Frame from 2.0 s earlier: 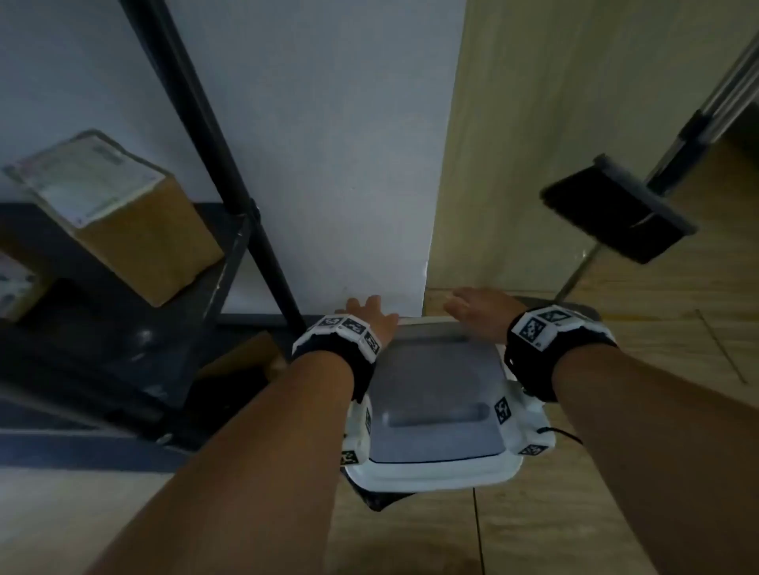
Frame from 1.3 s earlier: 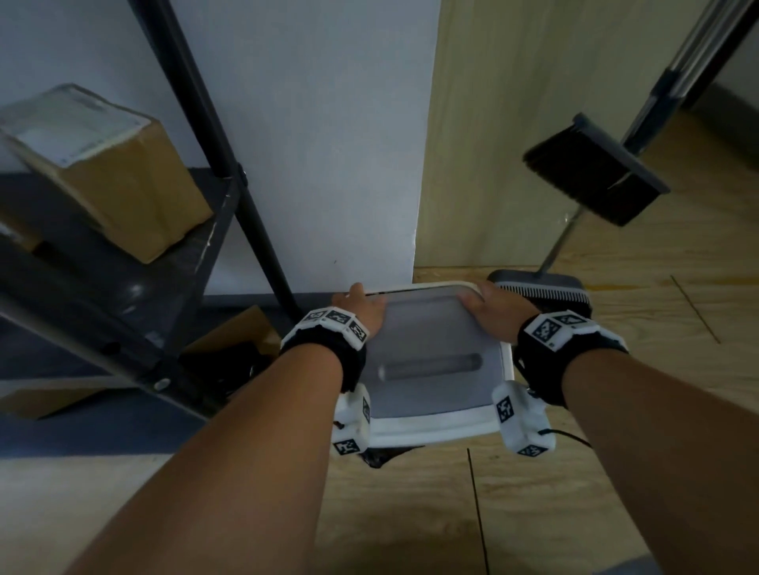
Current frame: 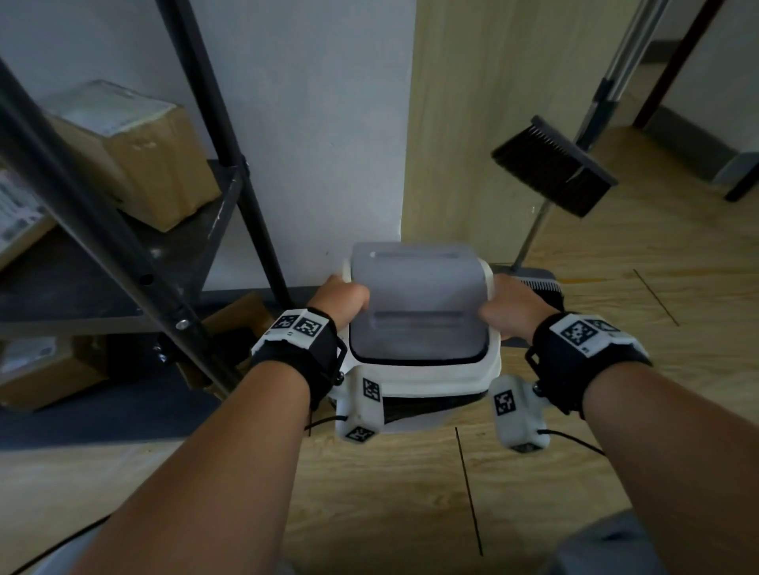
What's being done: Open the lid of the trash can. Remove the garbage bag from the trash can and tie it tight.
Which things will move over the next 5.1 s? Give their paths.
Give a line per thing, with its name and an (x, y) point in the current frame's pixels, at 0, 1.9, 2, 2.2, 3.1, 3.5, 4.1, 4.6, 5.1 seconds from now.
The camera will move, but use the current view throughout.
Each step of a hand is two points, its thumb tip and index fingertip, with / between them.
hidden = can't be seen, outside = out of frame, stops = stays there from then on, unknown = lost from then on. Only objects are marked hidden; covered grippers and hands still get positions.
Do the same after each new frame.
white and gray trash can lid: (420, 320) hidden hidden (527, 387) (525, 407) stops
filled black garbage bag: (421, 407) (421, 407) (421, 407) (421, 407) (404, 349) (404, 351) (403, 362) (410, 369) (403, 357)
left hand: (369, 303)/(361, 296) (396, 292)/(391, 282) (394, 290)/(389, 280) (378, 285)/(378, 275) (311, 325)/(313, 343) (321, 341)/(314, 370) (309, 324)/(305, 335) (322, 292)/(325, 294) (349, 275)/(354, 268)

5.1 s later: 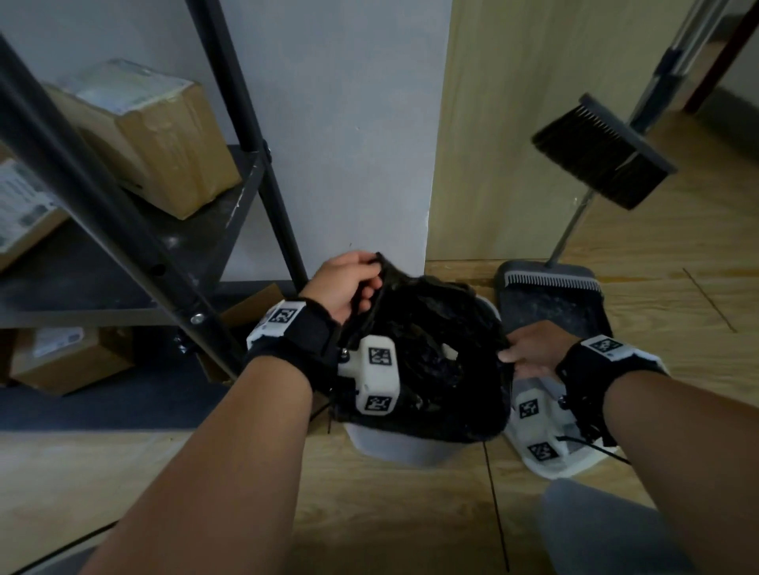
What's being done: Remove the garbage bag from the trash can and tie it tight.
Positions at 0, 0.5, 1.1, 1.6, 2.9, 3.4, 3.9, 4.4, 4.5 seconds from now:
filled black garbage bag: (429, 358) (430, 347) (434, 346) (431, 326) (431, 312) (433, 333) (434, 348) stops
left hand: (374, 268)/(380, 261) (377, 251)/(374, 235) (367, 296)/(367, 285) (362, 231)/(360, 238) (389, 177)/(404, 146) (405, 216)/(391, 199) (406, 283)/(423, 272) (430, 267)/(427, 260) (431, 265)/(425, 265)
right hand: (505, 361)/(501, 350) (522, 356)/(516, 338) (512, 333)/(521, 341) (510, 218)/(512, 221) (449, 165)/(444, 151) (425, 213)/(419, 199) (454, 231)/(460, 236) (443, 265)/(439, 265) (440, 267)/(436, 265)

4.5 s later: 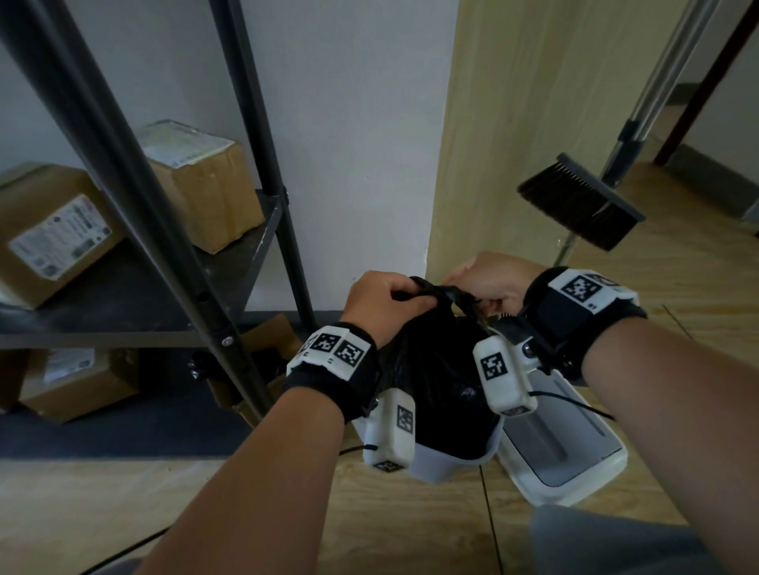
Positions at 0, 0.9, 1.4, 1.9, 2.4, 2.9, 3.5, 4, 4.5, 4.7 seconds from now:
filled black garbage bag: (436, 377) (428, 382) (425, 385) (425, 383) (440, 387) (442, 392) (441, 392) (438, 391) stops
left hand: (433, 297)/(426, 297) (357, 324)/(359, 328) (407, 331)/(405, 338) (373, 359)/(377, 372) (419, 347)/(423, 330) (443, 345)/(430, 327) (416, 323)/(416, 318) (415, 323)/(421, 329) (411, 314)/(404, 320) (421, 329)/(406, 321)
right hand: (439, 300)/(436, 297) (505, 333)/(513, 347) (458, 301)/(465, 303) (482, 332)/(484, 332) (432, 281)/(429, 287) (417, 276)/(414, 277) (414, 275)/(411, 276) (436, 289)/(422, 271) (419, 337)/(421, 337) (420, 334)/(423, 334)

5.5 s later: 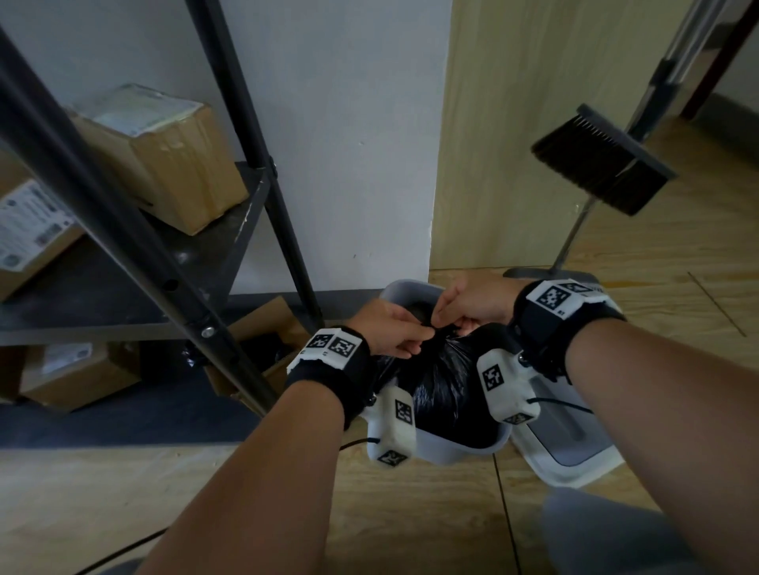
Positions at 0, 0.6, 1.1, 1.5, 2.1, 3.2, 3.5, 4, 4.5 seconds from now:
gray plastic trash can: (441, 382) (441, 382) (441, 382) (424, 374) (434, 385) (452, 382) (455, 392) (456, 382) (455, 368)
filled black garbage bag: (444, 379) (435, 372) (429, 368) (420, 375) (427, 383) (434, 373) (440, 345) (486, 194) (482, 224)
left hand: (429, 336)/(423, 333) (394, 350)/(398, 346) (380, 358)/(381, 353) (366, 350)/(364, 355) (367, 381)/(366, 378) (364, 384)/(363, 376) (364, 379)/(370, 387) (363, 359)/(369, 366) (367, 344)/(368, 346)
right hand: (434, 325)/(436, 325) (465, 332)/(467, 334) (484, 327)/(486, 331) (412, 361)/(418, 335) (446, 361)/(459, 358) (445, 328)/(440, 325) (456, 275)/(451, 271) (557, 111)/(550, 112) (514, 207)/(506, 207)

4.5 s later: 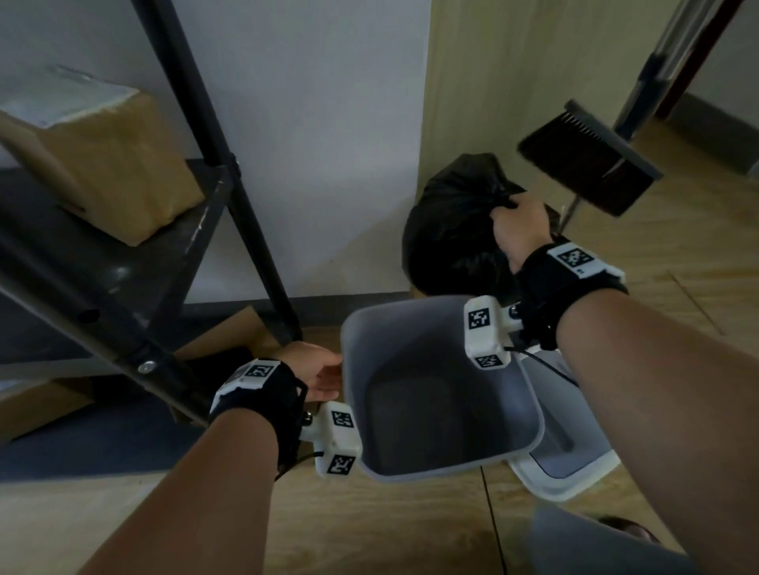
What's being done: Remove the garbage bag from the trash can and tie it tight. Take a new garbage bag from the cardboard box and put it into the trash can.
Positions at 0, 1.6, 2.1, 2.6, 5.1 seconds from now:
gray plastic trash can: (439, 389) (426, 411) stops
filled black garbage bag: (465, 231) (470, 262) stops
small open cardboard box: (223, 353) (207, 388) (164, 480) outside (4, 532)
empty crumpled black garbage bag: (223, 368) (223, 368) (206, 420) (182, 494) (366, 377)
left hand: (344, 361)/(345, 365) (208, 405)/(207, 411) unknown
right hand: (498, 213)/(489, 213) (317, 323)/(311, 335) (292, 342)/(287, 355) (211, 415)/(207, 432) (345, 353)/(342, 345)

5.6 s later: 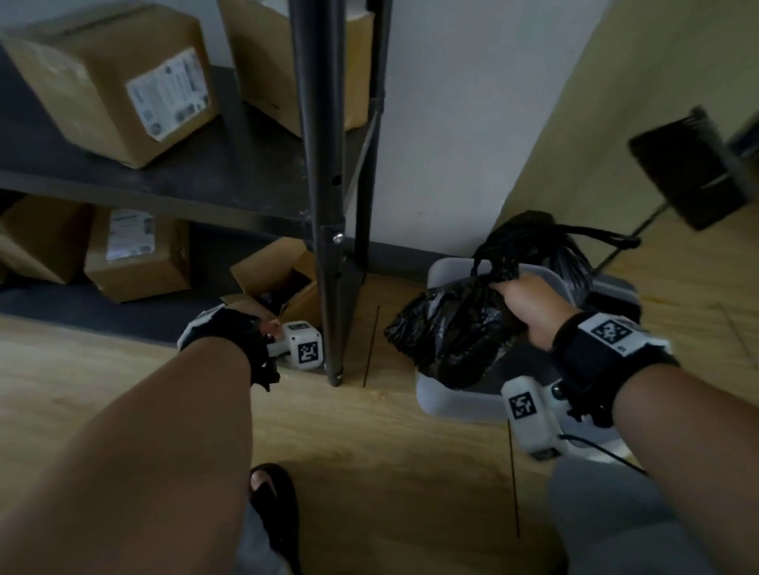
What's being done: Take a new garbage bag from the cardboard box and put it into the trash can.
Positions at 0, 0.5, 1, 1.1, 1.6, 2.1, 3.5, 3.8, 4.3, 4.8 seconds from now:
small open cardboard box: (280, 287) (346, 277) (346, 277) (346, 277) hidden hidden hidden hidden hidden hidden
empty crumpled black garbage bag: (454, 328) (493, 308) (540, 249) (533, 249) (489, 228) (516, 186) (511, 247) (497, 283) (543, 301) (553, 302)
left hand: (279, 327)/(266, 315) (358, 408)/(340, 400) (523, 254)/(515, 259) (497, 245)/(493, 249) (408, 189)/(412, 194) (484, 110)/(479, 124) (498, 162)/(512, 175) (434, 168)/(415, 189) (523, 207)/(527, 215) (553, 226)/(561, 217)
right hand: (487, 281)/(475, 285) (540, 262)/(528, 261) (557, 194)/(544, 194) (563, 191)/(547, 199) (635, 280)/(630, 296) (551, 183)/(543, 176) (577, 219)/(545, 237) (577, 248)/(567, 240) (611, 210)/(609, 222) (548, 235)/(536, 237)

